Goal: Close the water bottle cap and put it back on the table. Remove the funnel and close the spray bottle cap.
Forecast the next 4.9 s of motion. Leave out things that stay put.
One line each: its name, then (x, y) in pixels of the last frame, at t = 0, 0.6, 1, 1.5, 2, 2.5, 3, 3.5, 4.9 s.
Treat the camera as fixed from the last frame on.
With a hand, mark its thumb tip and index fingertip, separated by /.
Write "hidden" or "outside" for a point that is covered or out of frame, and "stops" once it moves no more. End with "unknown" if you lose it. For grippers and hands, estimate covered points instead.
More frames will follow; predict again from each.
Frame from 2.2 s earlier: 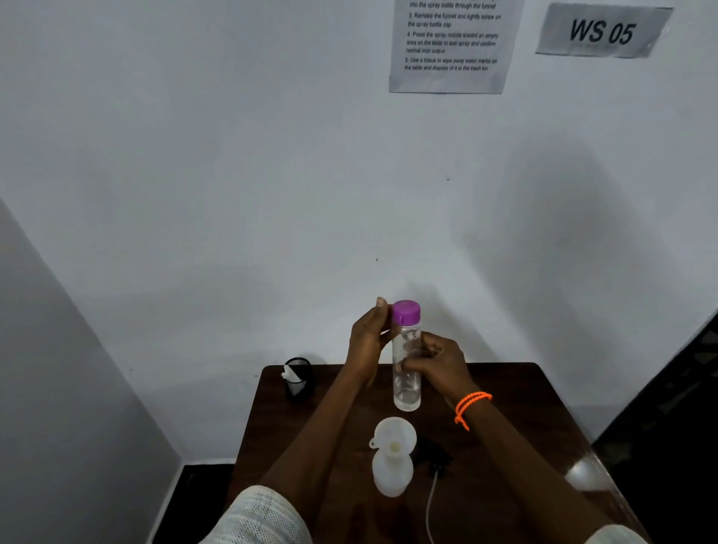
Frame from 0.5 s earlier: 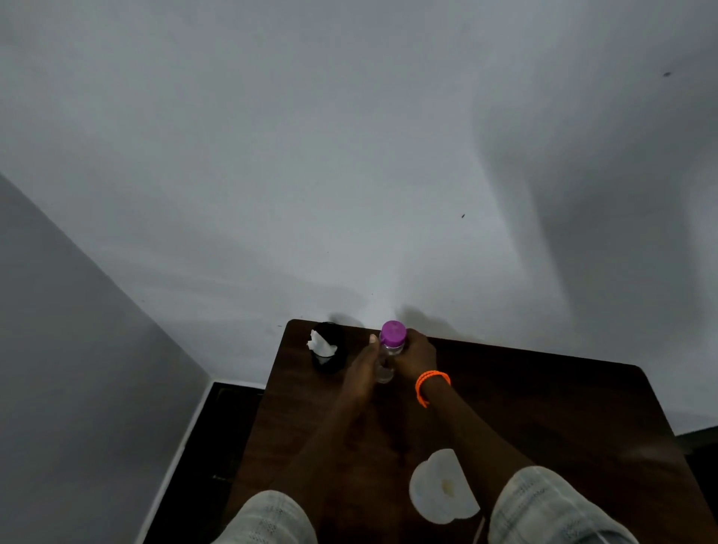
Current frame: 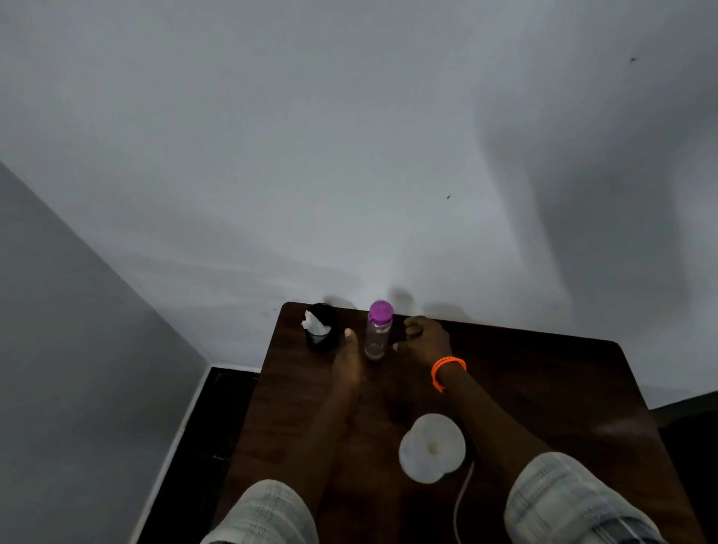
white plastic funnel: (435, 442) (438, 442) (438, 448) (445, 439) (436, 378) (424, 363) stops
white spray bottle body: (421, 462) (421, 462) (421, 462) (421, 462) (421, 462) (421, 462) (421, 462) (421, 462) (398, 453)
black trigger spray head with tube: (480, 463) (480, 463) (480, 463) (480, 463) (480, 463) (479, 453) (478, 443) (477, 433) (574, 414)
left hand: (351, 326)/(364, 353) (405, 447)/(411, 448) (405, 455)/(408, 454) (415, 443)/(417, 441) (407, 396)/(411, 393) (406, 376)/(406, 373) (405, 374)/(407, 370) (393, 422)/(397, 413) (420, 493)/(384, 435)
right hand: (396, 354)/(407, 330) (456, 430)/(457, 431) (465, 446)/(463, 440) (473, 434)/(469, 427) (462, 397)/(458, 387) (423, 377)/(435, 362) (427, 373)/(435, 355) (472, 408)/(481, 409) (546, 394)/(555, 396)

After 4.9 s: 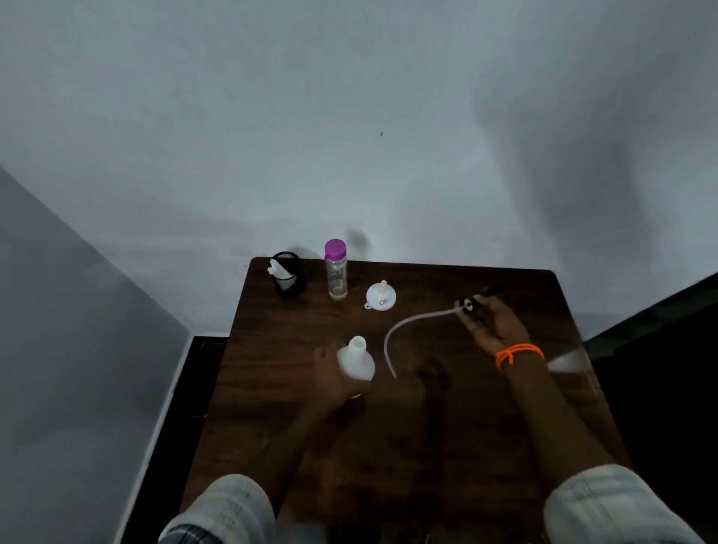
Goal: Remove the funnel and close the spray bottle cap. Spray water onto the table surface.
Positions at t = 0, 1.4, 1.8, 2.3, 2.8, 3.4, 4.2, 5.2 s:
white spray bottle body: (356, 365) (370, 349) (373, 342) (374, 343) (372, 342) (371, 343) (374, 341) (341, 419)
black trigger spray head with tube: (480, 299) (403, 283) (388, 302) (376, 314) (367, 309) (364, 307) (383, 299) (310, 355)
left hand: (371, 389)/(341, 350) (384, 379)/(359, 330) (390, 372)/(362, 322) (391, 372)/(361, 315) (390, 371)/(356, 315) (388, 373)/(357, 317) (395, 370)/(362, 321) (325, 390)/(315, 392)
right hand: (472, 300)/(478, 300) (396, 292)/(411, 279) (375, 317)/(392, 299) (363, 335)/(377, 314) (372, 326)/(368, 294) (357, 324)/(371, 297) (368, 315)/(394, 321) (297, 349)/(305, 364)

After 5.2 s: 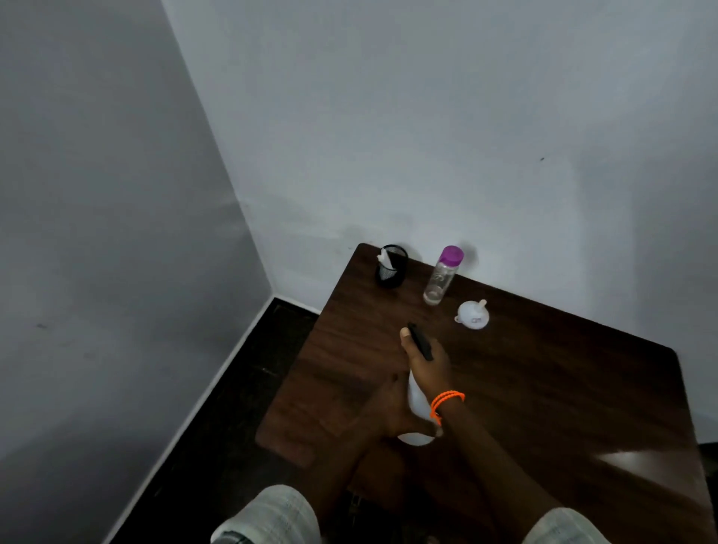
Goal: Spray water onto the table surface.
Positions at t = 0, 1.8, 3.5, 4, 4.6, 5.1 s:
white spray bottle body: (418, 413) (461, 498) (580, 508) (556, 408) (541, 330) (538, 327)
black trigger spray head with tube: (420, 341) (508, 420) (672, 466) (608, 364) (584, 307) (571, 302)
left hand: (413, 380)/(400, 379) (479, 517)/(469, 474) unknown
right hand: (404, 333)/(405, 349) (472, 402)/(478, 428) (593, 440)/(621, 457) (558, 377)/(578, 378) (548, 324)/(569, 313) (537, 327)/(565, 324)

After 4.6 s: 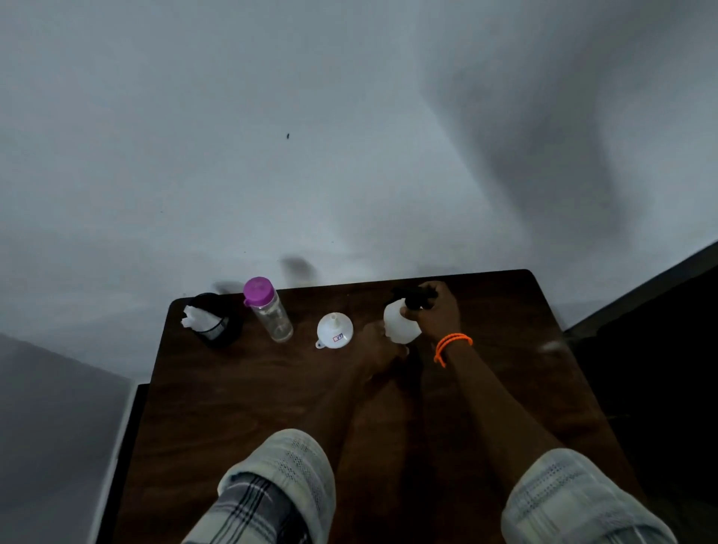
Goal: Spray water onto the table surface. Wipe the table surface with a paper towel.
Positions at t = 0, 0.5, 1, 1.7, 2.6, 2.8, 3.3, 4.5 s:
black trigger spray head with tube: (417, 296) (409, 291) (394, 292) stops
white paper towel: (200, 320) (200, 320) (200, 320) (188, 309) (196, 310) (192, 318) (195, 345) (199, 362)
left hand: (409, 356)/(398, 336) (388, 344)/(378, 336) (225, 366)/(233, 369) (170, 319)/(177, 316) (165, 319)/(171, 314) (166, 320)/(172, 315) (160, 339)/(185, 349) (182, 387)/(176, 362)
right hand: (403, 315)/(419, 293) (397, 320)/(423, 301) (252, 367)/(251, 365) (175, 308)/(192, 326) (204, 293)/(198, 297) (212, 287)/(212, 290) (179, 338)/(181, 325) (183, 397)/(190, 367)

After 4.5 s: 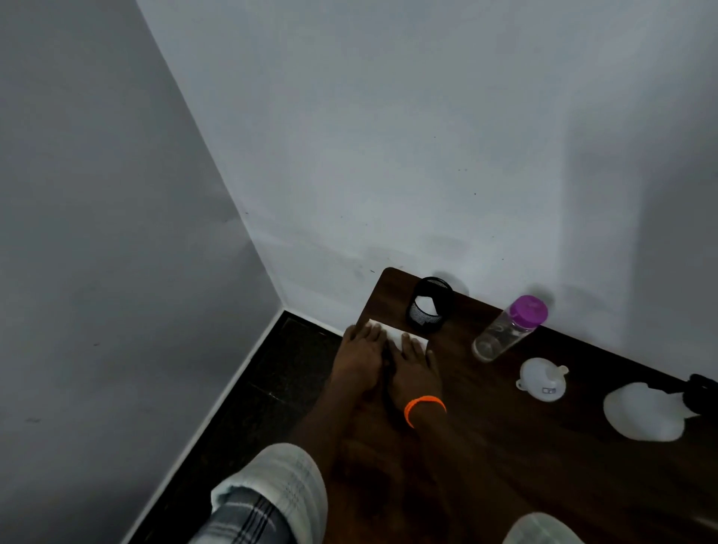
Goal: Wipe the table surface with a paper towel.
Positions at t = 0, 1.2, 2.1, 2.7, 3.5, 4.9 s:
white paper towel: (397, 337) (338, 429) outside (396, 432) (484, 382) outside
left hand: (384, 354)/(382, 327) (320, 486)/(315, 462) outside (387, 472)/(378, 433) (462, 397)/(469, 370) outside
right hand: (388, 365)/(391, 337) (329, 486)/(331, 446) outside (390, 481)/(390, 442) (475, 413)/(482, 382) outside

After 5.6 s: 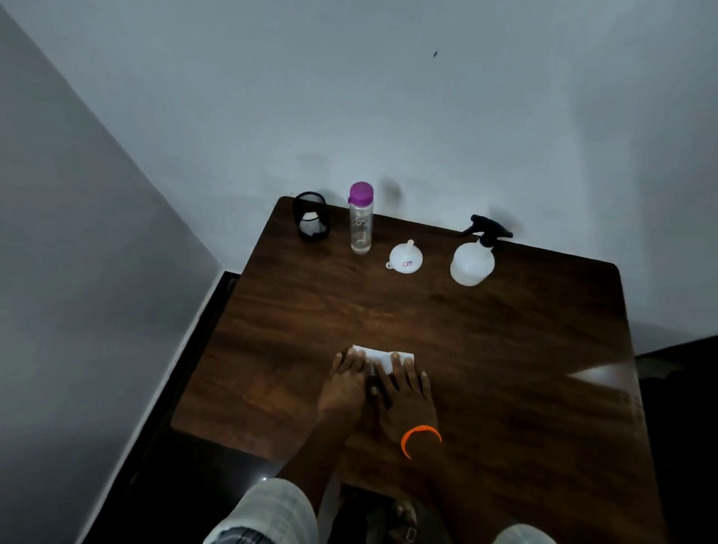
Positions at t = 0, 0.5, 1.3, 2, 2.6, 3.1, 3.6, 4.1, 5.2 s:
white paper towel: (383, 358) (407, 285) (434, 361) (441, 480) (472, 382) (489, 305) (520, 328) (511, 426) (559, 405)
left hand: (368, 391)/(360, 371) (388, 302)/(393, 280) (412, 382)/(416, 354) outside/(413, 519) (456, 411)/(454, 378) (471, 325)/(473, 302) (501, 344)/(505, 326) (490, 467)/(485, 439) (549, 439)/(534, 406)
right hand: (376, 396)/(377, 366) (399, 306)/(403, 285) (422, 391)/(430, 363) (438, 537)/(440, 492) (463, 412)/(468, 382) (481, 323)/(486, 303) (509, 352)/(517, 330) (499, 463)/(506, 432) (555, 431)/(555, 405)

